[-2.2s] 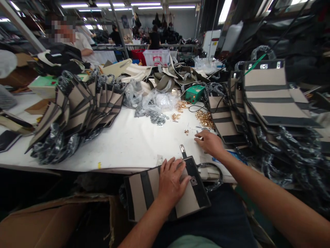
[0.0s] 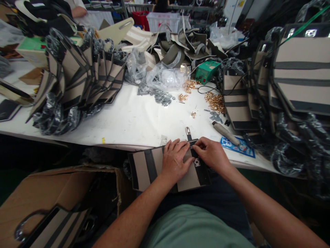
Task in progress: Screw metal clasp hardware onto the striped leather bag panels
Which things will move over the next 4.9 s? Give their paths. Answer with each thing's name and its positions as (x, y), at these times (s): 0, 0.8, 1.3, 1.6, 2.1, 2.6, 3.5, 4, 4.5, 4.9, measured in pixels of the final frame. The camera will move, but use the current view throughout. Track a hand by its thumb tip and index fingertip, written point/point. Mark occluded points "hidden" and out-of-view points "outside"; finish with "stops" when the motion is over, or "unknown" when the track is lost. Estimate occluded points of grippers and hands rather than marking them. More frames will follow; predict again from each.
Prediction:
gray-handled hand tool: (226, 134) (226, 134) (225, 132) (219, 137) (211, 135) (201, 137) (201, 135) (201, 138) (195, 139) (197, 138)
left hand: (192, 159)/(191, 145) (190, 147)/(192, 146) stops
right hand: (194, 146)/(196, 149) (197, 143)/(196, 143) (216, 128)/(217, 122) (228, 118)/(225, 125) (224, 118)/(222, 129) (190, 132)/(196, 143) (200, 126)/(204, 139) (193, 129)/(199, 141) (185, 135)/(193, 145) (197, 129)/(203, 141)

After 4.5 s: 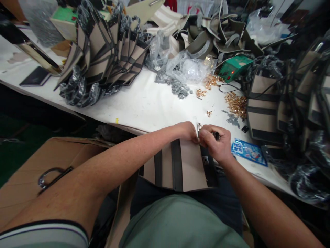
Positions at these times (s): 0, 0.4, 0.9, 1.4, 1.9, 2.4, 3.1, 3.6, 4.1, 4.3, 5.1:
striped leather bag panel with handles: (177, 165) (177, 164) (178, 165) (179, 163) (180, 162) (181, 161) (182, 160) (184, 159) (187, 159) (185, 158) (178, 156)
gray-handled hand tool: (210, 138) (214, 137) (229, 138) (241, 185) (218, 190) (217, 191) (216, 191) (218, 183) (223, 185) (220, 183) (244, 198)
left hand: (199, 142)/(194, 141) (199, 143)/(194, 142) (199, 142)/(194, 141) (198, 142)/(194, 142) (199, 144)/(198, 137) (203, 194)/(207, 164) (199, 189)/(206, 165) (201, 187)/(206, 165) (196, 185)/(205, 163) stops
right hand: (200, 131)/(205, 143) (216, 128)/(218, 142) (219, 128)/(220, 142) (227, 174)/(232, 186) (213, 168)/(210, 168) (213, 167)/(211, 168) (213, 168)/(212, 168) (215, 171)/(207, 161) (212, 173)/(204, 161) (212, 168)/(205, 159) (251, 177)/(247, 190)

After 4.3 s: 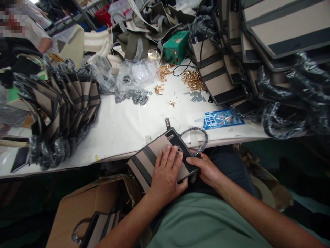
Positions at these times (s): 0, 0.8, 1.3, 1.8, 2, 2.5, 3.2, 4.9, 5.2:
gray-handled hand tool: (196, 170) (218, 174) (184, 141) (168, 152) (169, 150) (168, 148) (162, 156) hidden hidden
right hand: (187, 158)/(182, 151) (216, 152)/(220, 164) (187, 121)/(194, 132) (157, 150)/(168, 158) (162, 140)/(173, 150) (158, 141)/(171, 150) (151, 151)/(163, 159) unknown

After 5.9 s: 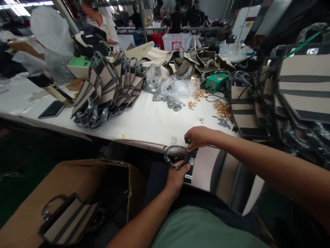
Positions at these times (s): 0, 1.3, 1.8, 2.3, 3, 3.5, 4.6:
striped leather bag panel with handles: (224, 176) (227, 164) (231, 167) (230, 168) (231, 171) (234, 170) (237, 174)
gray-handled hand tool: (189, 140) (197, 145) (205, 143) (190, 141) (199, 146) (221, 142) (214, 151)
small metal backing plate: (189, 176) (189, 167) (190, 168) (189, 169) (189, 172) (189, 169) (189, 167)
left hand: (191, 165)/(191, 164) (193, 152)/(190, 159) (193, 154)/(190, 160) (193, 154)/(189, 160) (192, 154)/(190, 160) (192, 155)/(190, 160) (195, 153)/(196, 140)
right hand: (189, 151)/(188, 145) (188, 140)/(193, 148) (198, 137)/(202, 147) (181, 137)/(187, 146) (194, 137)/(200, 147) (213, 132)/(215, 142) (203, 150)/(200, 147)

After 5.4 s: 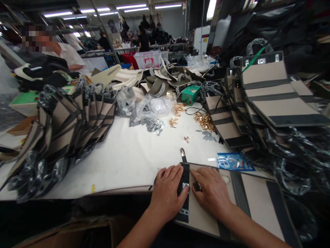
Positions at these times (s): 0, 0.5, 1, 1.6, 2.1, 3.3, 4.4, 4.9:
striped leather bag panel with handles: (235, 203) (237, 202) (231, 207) (232, 211) (231, 213) (233, 215) stops
gray-handled hand tool: (211, 183) (210, 184) (231, 161) (225, 161) (211, 172) (207, 169) (208, 172) (207, 175)
small metal backing plate: (211, 159) (211, 159) (211, 159) (211, 159) (189, 171) stops
left hand: (186, 187)/(185, 168) (187, 186)/(187, 168) (187, 188)/(187, 169) (188, 189)/(186, 170) (188, 189)/(186, 171) (185, 173)/(187, 171) stops
right hand: (197, 182)/(190, 172) (194, 184)/(188, 171) (214, 159)/(214, 158) (214, 159)/(214, 160) (193, 169)/(190, 170) (192, 170)/(188, 169) (193, 170)/(192, 169) (193, 173)/(191, 172)

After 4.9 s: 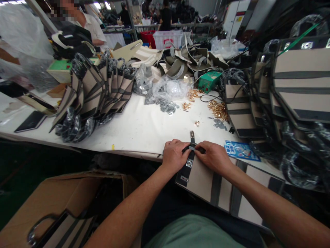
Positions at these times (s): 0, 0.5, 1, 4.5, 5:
striped leather bag panel with handles: (226, 187) (226, 188) (226, 187) (236, 167) (236, 167)
gray-handled hand tool: (210, 154) (210, 155) (208, 154) hidden (226, 138)

